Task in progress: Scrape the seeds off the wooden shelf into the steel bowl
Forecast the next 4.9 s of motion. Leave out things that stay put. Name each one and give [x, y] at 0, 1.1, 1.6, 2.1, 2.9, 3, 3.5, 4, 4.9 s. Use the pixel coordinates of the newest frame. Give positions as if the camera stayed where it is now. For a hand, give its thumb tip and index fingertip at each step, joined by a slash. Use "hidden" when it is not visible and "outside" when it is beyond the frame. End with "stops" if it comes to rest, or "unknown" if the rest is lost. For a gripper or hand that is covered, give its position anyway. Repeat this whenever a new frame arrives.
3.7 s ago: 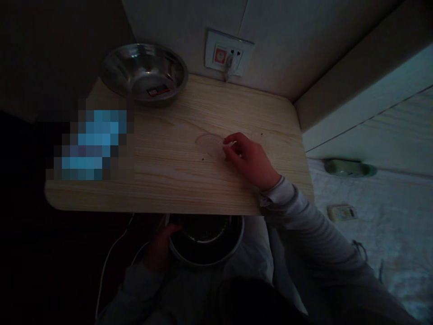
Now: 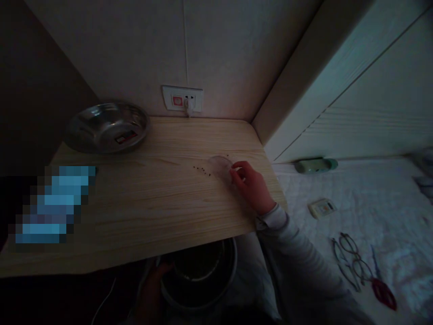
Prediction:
clear plastic semicircular scraper: [221, 168] [189, 170] [189, 195] [206, 192] [193, 201] [193, 202] [192, 201] [186, 225] [211, 206]
small dark seeds: [203, 171] [194, 172] [198, 185] [203, 201] [201, 203] [200, 204] [201, 202] [204, 201] [206, 200]
right hand: [231, 172]/[231, 169] [202, 175]/[204, 176] [206, 202]/[205, 202] [223, 195]/[222, 194] [208, 206]/[207, 205] [208, 208]/[207, 206] [208, 205]/[207, 204] [204, 225]/[201, 224] [227, 207]/[224, 206]

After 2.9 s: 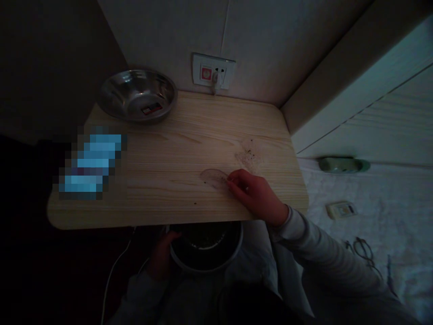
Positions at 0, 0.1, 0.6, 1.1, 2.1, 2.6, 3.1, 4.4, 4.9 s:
clear plastic semicircular scraper: [214, 179] [214, 179] [214, 179] [206, 200] [231, 186] [222, 172] [235, 175] [236, 189] [264, 211]
deep steel bowl with dark interior: [206, 242] [206, 242] [206, 242] [206, 242] [214, 246] [214, 245] [216, 245] [224, 245] hidden
small dark seeds: [223, 181] [222, 182] [222, 181] [225, 181] [226, 181] [224, 180] [227, 181] [223, 192] [222, 194]
left hand: [183, 231]/[183, 233] [183, 230]/[183, 231] [184, 231]/[183, 233] [184, 231]/[184, 232] [189, 233]/[191, 235] [191, 234]/[191, 235] [194, 233]/[195, 234] [202, 231]/[205, 231] unknown
right hand: [230, 186]/[228, 184] [229, 187]/[228, 186] [229, 185]/[228, 184] [224, 202]/[221, 202] [249, 189]/[245, 188] [238, 177]/[236, 177] [251, 179]/[248, 178] [254, 195]/[252, 193] [282, 220]/[279, 219]

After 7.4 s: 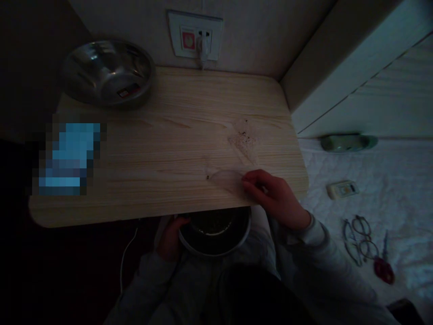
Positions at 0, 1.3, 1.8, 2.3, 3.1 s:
clear plastic semicircular scraper: [227, 181] [223, 191] stops
small dark seeds: [208, 178] [207, 193] [209, 191] [209, 190] [212, 199]
right hand: [245, 187]/[243, 186] [242, 195]/[238, 194] [246, 194]/[242, 192] stops

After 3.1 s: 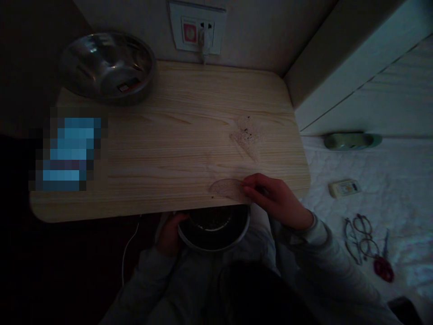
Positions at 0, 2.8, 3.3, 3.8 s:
clear plastic semicircular scraper: [227, 189] [234, 118] [190, 187] [219, 162]
small dark seeds: [212, 196] [223, 128] stops
right hand: [246, 191]/[242, 190] [246, 125]/[247, 124] [203, 198]/[200, 186] [230, 169]/[229, 160]

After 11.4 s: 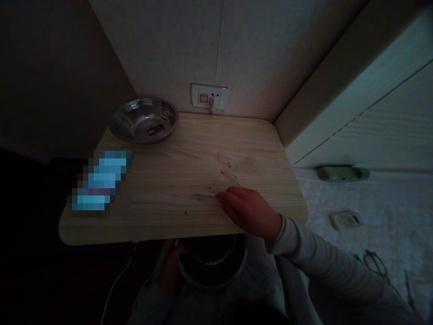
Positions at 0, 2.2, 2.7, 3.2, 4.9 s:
clear plastic semicircular scraper: [206, 196] [209, 203] [205, 209] [203, 215] [213, 199]
deep steel bowl with dark interior: [212, 258] [196, 257] stops
left hand: [189, 246]/[191, 244] [172, 247]/[174, 242] stops
right hand: [224, 204]/[217, 199] [225, 207]/[220, 202] [222, 210]/[217, 207] [223, 217]/[216, 213] [225, 205]/[224, 199]

